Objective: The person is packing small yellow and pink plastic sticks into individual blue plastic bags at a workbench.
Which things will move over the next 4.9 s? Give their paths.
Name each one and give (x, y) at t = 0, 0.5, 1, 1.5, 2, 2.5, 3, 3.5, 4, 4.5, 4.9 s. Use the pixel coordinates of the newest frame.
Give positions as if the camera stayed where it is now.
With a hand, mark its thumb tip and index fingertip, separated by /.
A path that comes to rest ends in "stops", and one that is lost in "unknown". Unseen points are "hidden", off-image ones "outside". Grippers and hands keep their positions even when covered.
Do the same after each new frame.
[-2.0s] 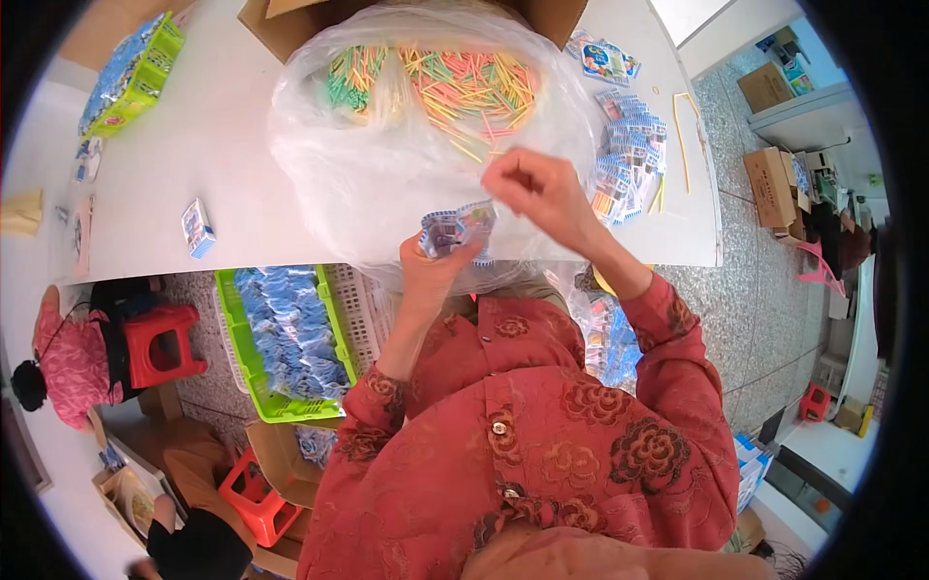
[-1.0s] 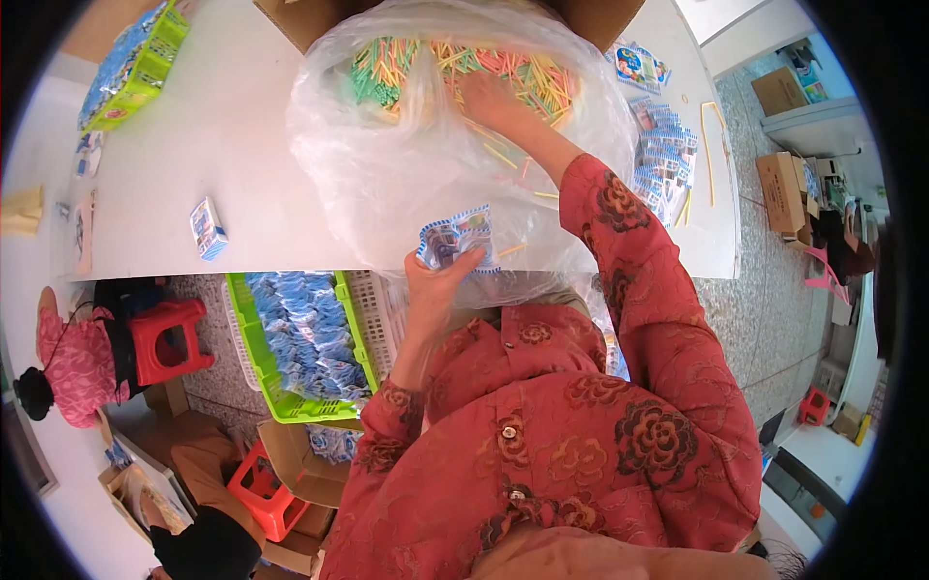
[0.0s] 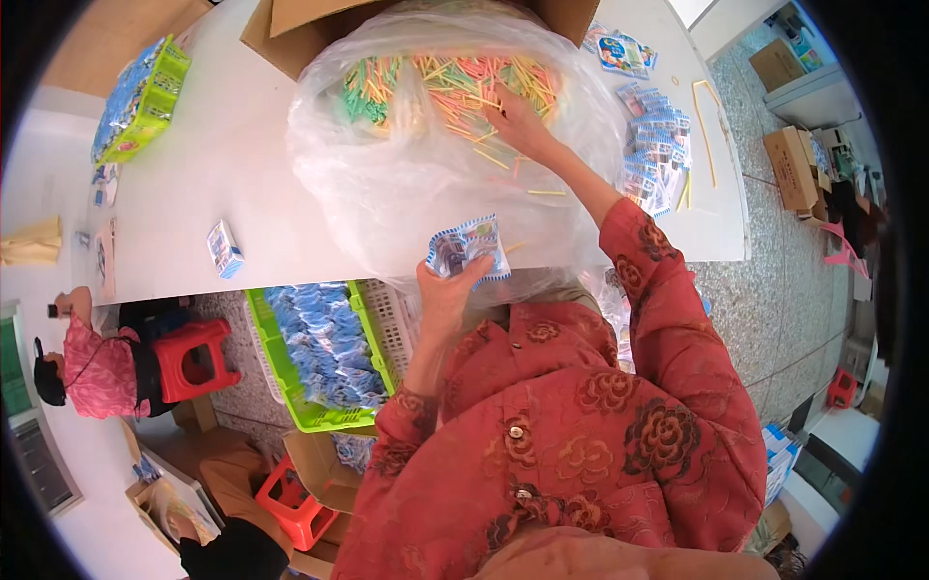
stack of blue-striped plastic bags: (454, 252) (458, 250) (458, 252) (463, 252) (465, 249) (477, 226) (500, 199) (498, 195) (497, 195) (505, 202) (501, 195)
blue-striped plastic bag: (475, 248) (479, 247) (478, 250) (483, 251) (485, 247) (496, 223) (520, 198) (518, 197) (517, 198) (523, 207) (520, 199)
bunch of yellow and pink sticks: hidden (504, 126) (500, 121) (518, 118) (523, 144) (553, 135) (555, 133) (554, 147) (554, 145) (549, 157) (554, 153)
left hand: (484, 260)/(467, 236) (490, 260)/(471, 233) (491, 263)/(471, 234) (495, 264)/(474, 233) (497, 259)/(477, 233) (507, 234)/(498, 219) (526, 210)/(520, 200) (528, 208)/(520, 197) (528, 211)/(517, 192) (534, 219)/(528, 206) (533, 213)/(523, 187)
right hand: (485, 110)/(489, 100) (499, 130)/(499, 121) (490, 130)/(485, 125) (495, 117)/(489, 115) (502, 136)/(491, 140) (556, 97)/(531, 103) (556, 93)/(527, 100) (544, 121)/(522, 134) (547, 110)/(521, 125) (520, 124)/(508, 149) (539, 128)/(516, 146)

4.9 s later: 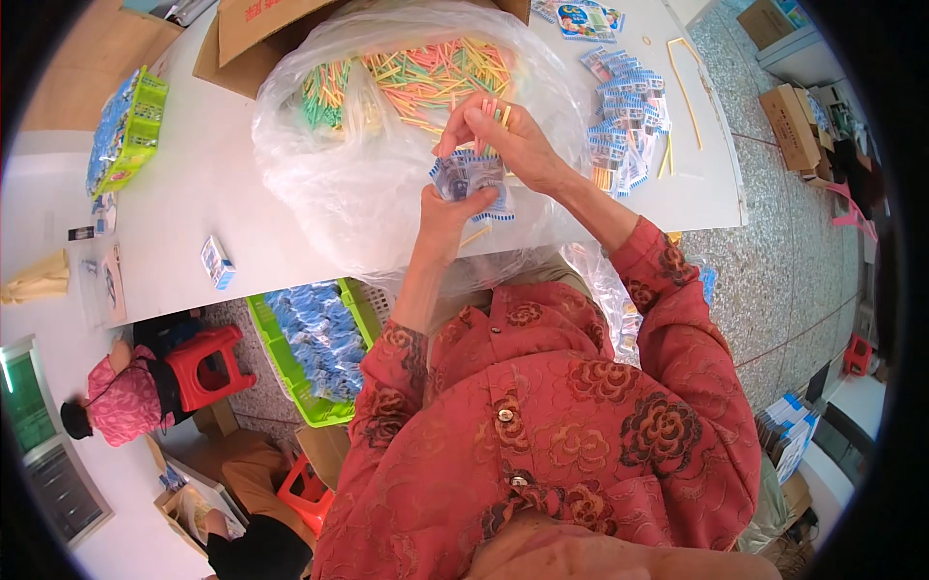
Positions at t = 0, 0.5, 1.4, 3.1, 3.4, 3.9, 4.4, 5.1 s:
stack of blue-striped plastic bags: (459, 181) (462, 179) (444, 161) (402, 192) (397, 197) (404, 193) (411, 191) (421, 190)
blue-striped plastic bag: (479, 183) (479, 182) (460, 160) (423, 186) (419, 190) (426, 186) (433, 185) (443, 188)
bunch of yellow and pink sticks: (492, 133) (492, 128) (475, 123) (425, 158) (421, 161) (429, 156) stops
left hand: (493, 195)/(481, 170) (490, 193)/(481, 166) (478, 173)/(467, 152) (434, 195)/(410, 166) (430, 197)/(407, 169) (436, 194)/(419, 168) (443, 192)/(429, 167) (454, 196)/(437, 170)
right hand: (471, 111)/(453, 132) (479, 101)/(464, 130) (457, 111)/(439, 128) (505, 141)/(497, 132) (477, 117)/(476, 112) (479, 125)/(478, 117) (483, 109)/(491, 108) (438, 162)/(434, 153)

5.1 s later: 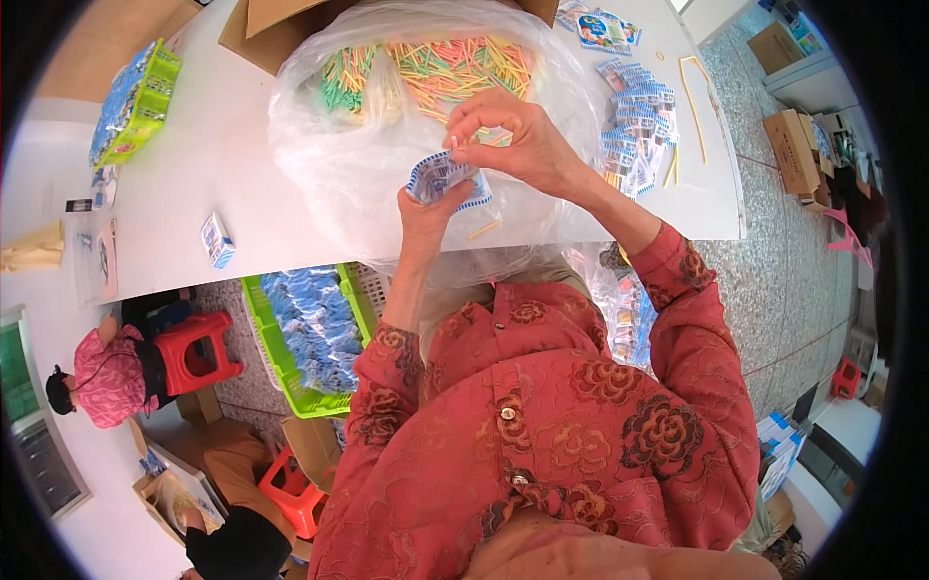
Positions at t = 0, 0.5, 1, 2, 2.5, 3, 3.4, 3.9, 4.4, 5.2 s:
stack of blue-striped plastic bags: (436, 180) (417, 182) (418, 181) (434, 180) (432, 179) (430, 178) (434, 179) (452, 186) (468, 203) (489, 200)
blue-striped plastic bag: (457, 180) (439, 177) (440, 176) (454, 177) (456, 180) (464, 174) (515, 142) (623, 164) (615, 185) (632, 160)
bunch of yellow and pink sticks: (449, 148) (445, 149) (444, 150) hidden hidden (459, 154) (515, 131) (614, 170) (609, 189) (619, 179)
few pink and green sticks: hidden hidden (489, 95) (469, 131) (461, 145) hidden hidden hidden hidden hidden
left hand: (469, 188)/(453, 162) (450, 185)/(435, 156) (449, 186)/(435, 161) (464, 188)/(450, 163) (467, 184)/(455, 160) (472, 185)/(458, 156) (449, 175)/(455, 163) (468, 181)/(475, 171) (488, 204)/(491, 197) (514, 203)/(509, 192)
right hand: (460, 150)/(457, 141) (511, 152)/(499, 150) (495, 108)/(498, 103) (467, 128)/(469, 128) (458, 151)/(450, 139) (486, 144)/(476, 143) (542, 114)/(537, 112) (644, 152)/(641, 147) (632, 171)/(636, 163) (615, 183)/(612, 169)

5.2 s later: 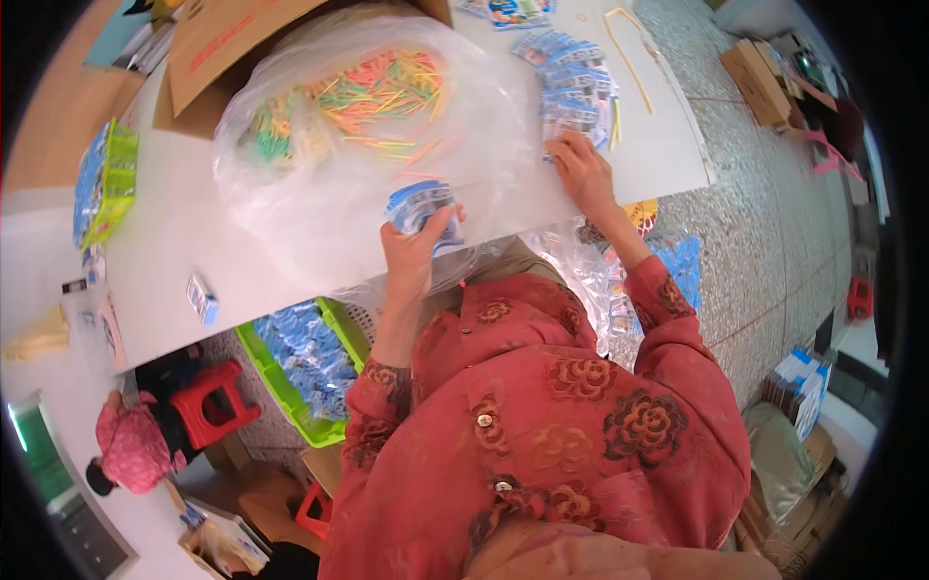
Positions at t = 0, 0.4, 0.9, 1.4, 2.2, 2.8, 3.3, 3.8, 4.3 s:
stack of blue-striped plastic bags: (421, 212) (438, 210) (415, 221) (395, 228) (415, 267) (408, 253) (374, 252) (358, 255) (357, 255)
blue-striped plastic bag: (568, 132) (551, 140) stops
blue-striped plastic bag: hidden (447, 214) (429, 225) (405, 233) (428, 267) (423, 254) (394, 250) (374, 250) (372, 250)
left hand: (444, 208)/(440, 198) (460, 216)/(457, 205) (443, 232)/(437, 210) (431, 236)/(413, 219) (449, 274)/(435, 255) (442, 259)/(426, 238) (403, 249)/(390, 235) (387, 255)/(367, 240) (386, 255)/(365, 240)
right hand: (558, 159)/(551, 146) (476, 192)/(477, 180) (445, 205)/(445, 194) (430, 226)/(414, 203) (457, 247)/(448, 241) (441, 249)/(432, 241) (389, 228)/(380, 220) (368, 96)/(365, 74) (356, 87)/(357, 82)

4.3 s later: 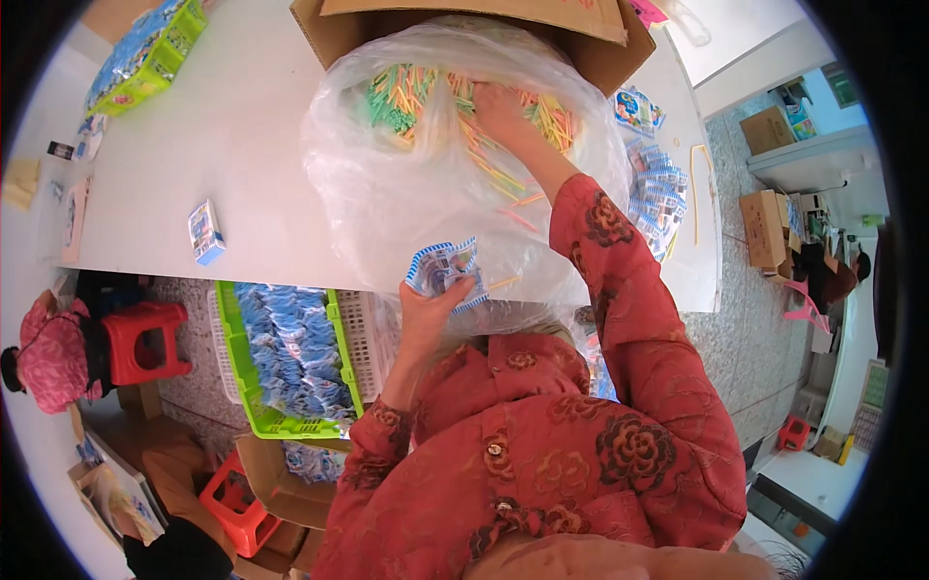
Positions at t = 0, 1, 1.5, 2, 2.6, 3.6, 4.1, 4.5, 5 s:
stack of blue-striped plastic bags: (437, 271) (459, 269) (477, 241) (488, 227) (489, 207) (480, 208) (470, 216) (485, 229) (520, 256)
blue-striped plastic bag: (456, 273) (478, 271) (494, 247) (503, 236) (511, 219) (523, 218) (561, 206) (598, 230) (578, 277)
bunch of green, yellow and pink sticks: hidden (522, 183) (587, 183) (542, 201) (537, 193) (521, 226) (559, 212) (592, 241) (574, 287)
left hand: (468, 284)/(452, 260) (488, 279)/(479, 261) (503, 258)/(490, 233) (514, 241)/(510, 228) (521, 227)/(512, 209) (521, 230)/(508, 197) (484, 209)/(488, 199) (501, 229)/(505, 218) (534, 268)/(535, 258)
right hand: (477, 103)/(478, 98) (511, 183)/(518, 184) (570, 204)/(565, 197) (534, 216)/(540, 209) (535, 177)/(522, 181) (545, 203)/(531, 198) (586, 198)/(573, 188) (625, 215)/(609, 215) (604, 255)/(588, 256)

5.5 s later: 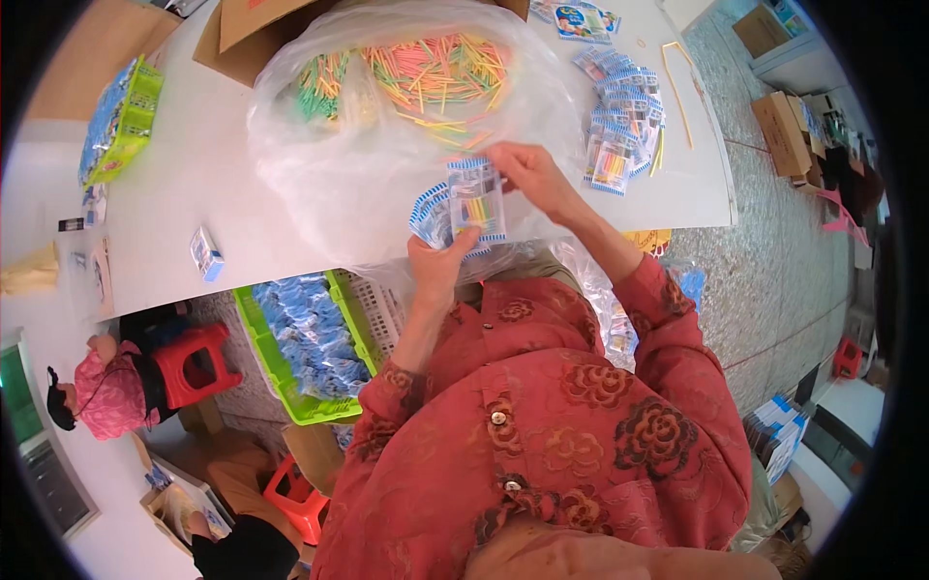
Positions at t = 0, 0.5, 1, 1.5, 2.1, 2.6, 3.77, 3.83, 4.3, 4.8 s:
stack of blue-striped plastic bags: (433, 215) (382, 220) (376, 219) (379, 221) (395, 220) (412, 222) (408, 219) (409, 217) (437, 203) (470, 214)
blue-striped plastic bag: (476, 202) (424, 193) (418, 191) (423, 191) (445, 188) (463, 195) (467, 187) (467, 185) (540, 166) (606, 169)
bunch of green, yellow and pink sticks: (475, 210) (427, 205) (423, 203) (426, 202) (445, 203) (460, 209) (467, 205) (467, 203) (534, 178) (603, 177)
pair of pink sticks: hidden hidden hidden hidden (486, 98) (472, 147) (473, 168) (472, 165) hidden hidden
left hand: (473, 230)/(458, 207) (428, 223)/(406, 202) (424, 223)/(400, 198) (427, 224)/(403, 200) (443, 220)/(421, 195) (453, 221)/(439, 201) (462, 217)/(448, 200) (463, 216)/(448, 196) (465, 210)/(447, 183) (489, 218)/(486, 201)
right hand: (490, 157)/(479, 161) (482, 134)/(472, 129) (463, 145)/(470, 139) (467, 155)/(466, 152) (484, 101)/(471, 98) (467, 161)/(462, 155) (507, 155)/(476, 120) (509, 161)/(483, 135) (577, 153)/(567, 143) (625, 158)/(624, 155)

